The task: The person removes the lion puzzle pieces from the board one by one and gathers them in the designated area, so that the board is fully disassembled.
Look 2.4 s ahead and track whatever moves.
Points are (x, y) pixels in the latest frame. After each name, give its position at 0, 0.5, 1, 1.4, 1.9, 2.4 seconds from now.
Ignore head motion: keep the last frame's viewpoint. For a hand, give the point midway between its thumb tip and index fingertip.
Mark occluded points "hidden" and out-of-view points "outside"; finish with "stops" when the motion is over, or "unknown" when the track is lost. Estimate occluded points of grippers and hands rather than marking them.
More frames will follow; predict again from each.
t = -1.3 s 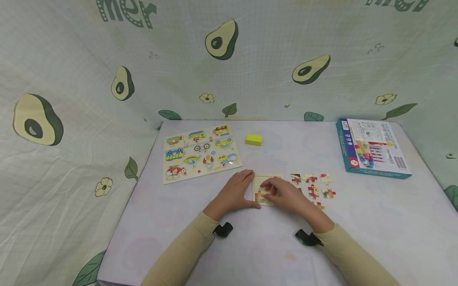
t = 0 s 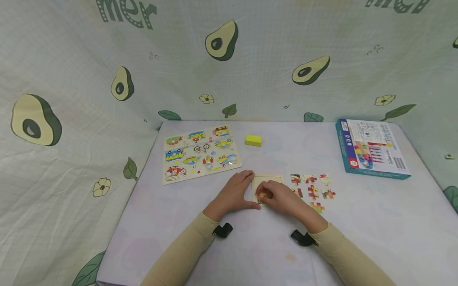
orange and green jigsaw piece: (261, 195) (265, 196) (280, 195) (294, 196) (320, 199) hidden
right hand: (261, 199) (264, 198) (280, 197) (295, 197) (322, 200) unknown

